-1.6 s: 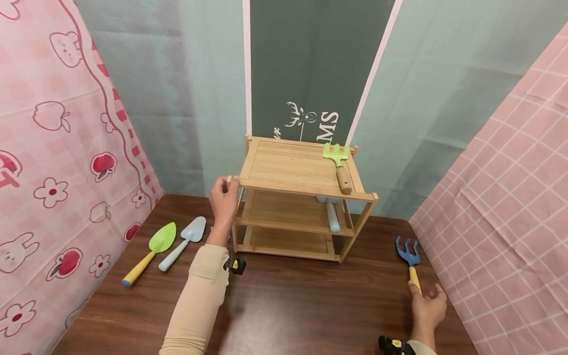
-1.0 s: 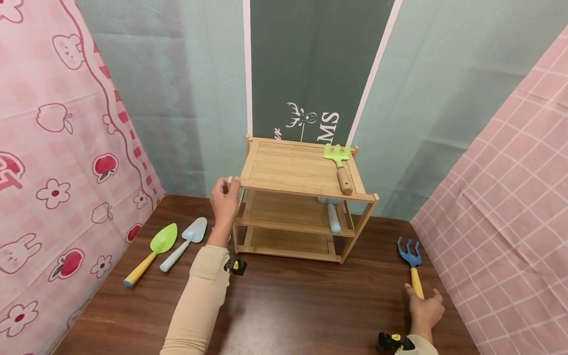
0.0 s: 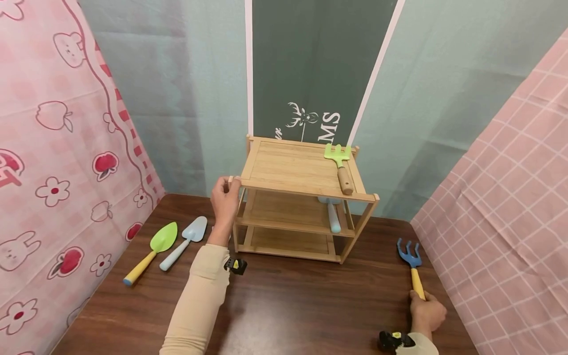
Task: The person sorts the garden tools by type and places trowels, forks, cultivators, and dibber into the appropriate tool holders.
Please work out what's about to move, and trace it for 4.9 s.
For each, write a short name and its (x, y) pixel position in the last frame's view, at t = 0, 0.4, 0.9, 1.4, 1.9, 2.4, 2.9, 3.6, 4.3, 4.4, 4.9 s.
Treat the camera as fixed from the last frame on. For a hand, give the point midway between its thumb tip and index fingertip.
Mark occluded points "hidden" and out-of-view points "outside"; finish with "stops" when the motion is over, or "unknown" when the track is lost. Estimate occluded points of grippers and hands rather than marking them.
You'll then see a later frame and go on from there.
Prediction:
dark blue garden fork with yellow handle: (414, 271) (416, 272) (415, 266) (412, 264) (412, 262) (417, 258) (416, 253) (412, 234) (392, 209) (388, 206) (370, 197)
right hand: (429, 298) (434, 296) (434, 289) (432, 285) (436, 286) (442, 287) (442, 287) (439, 270) (419, 243) (415, 239) (396, 226)

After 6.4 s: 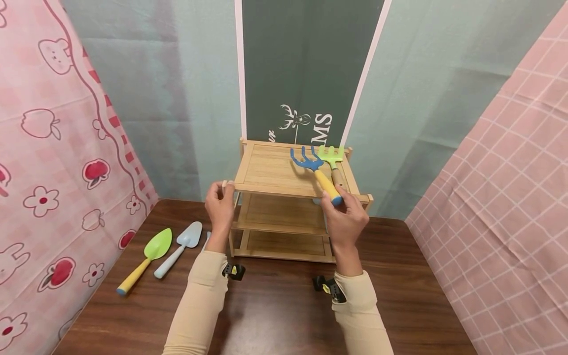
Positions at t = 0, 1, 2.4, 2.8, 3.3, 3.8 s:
dark blue garden fork with yellow handle: (319, 175) (311, 167) (299, 168) stops
right hand: (339, 189) (325, 175) (304, 187) (303, 188) (312, 208) (339, 213)

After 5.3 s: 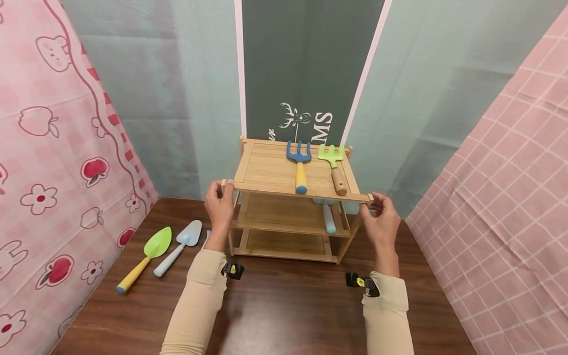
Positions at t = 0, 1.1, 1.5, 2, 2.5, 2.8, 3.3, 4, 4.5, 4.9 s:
left hand: (234, 185) (232, 187) (233, 185) (234, 185) (232, 199) (231, 207) (231, 228) (223, 255) (213, 264) (209, 272)

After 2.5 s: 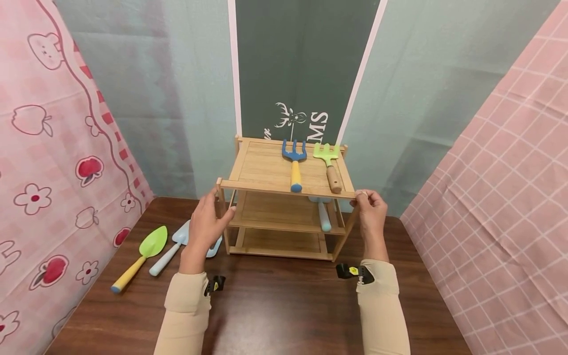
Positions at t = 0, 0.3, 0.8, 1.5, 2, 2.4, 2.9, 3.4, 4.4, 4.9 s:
left hand: (228, 198) (227, 206) (228, 227) (219, 254) (210, 262) (206, 271) (198, 275) (196, 284) (192, 289) (191, 279)

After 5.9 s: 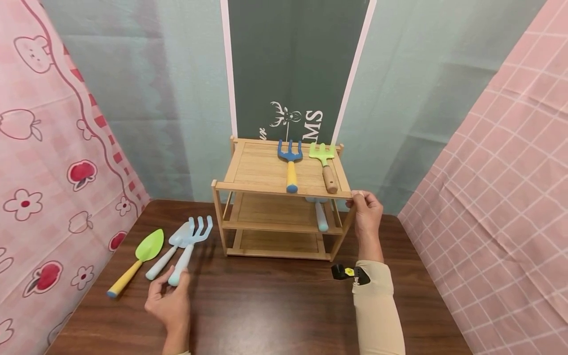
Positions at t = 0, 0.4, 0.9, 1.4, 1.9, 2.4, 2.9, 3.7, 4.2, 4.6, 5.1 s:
light blue garden fork: (189, 249) (185, 241) (183, 227) (189, 211) (194, 196) (213, 185) (227, 176) (242, 163) (243, 161) stops
left hand: (181, 272) (178, 267) (177, 260) (183, 246) (189, 227) (204, 211) (221, 196) (241, 176) (244, 174) (247, 178) (250, 179)

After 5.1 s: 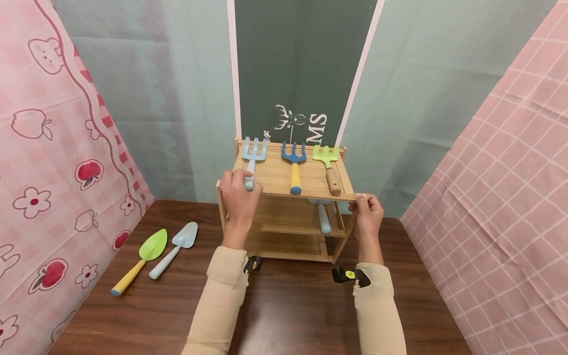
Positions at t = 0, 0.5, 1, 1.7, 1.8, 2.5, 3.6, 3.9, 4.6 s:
left hand: (255, 180) (260, 188) (257, 204) (246, 226) (245, 228) (226, 243) (203, 258) (195, 262) (177, 267)

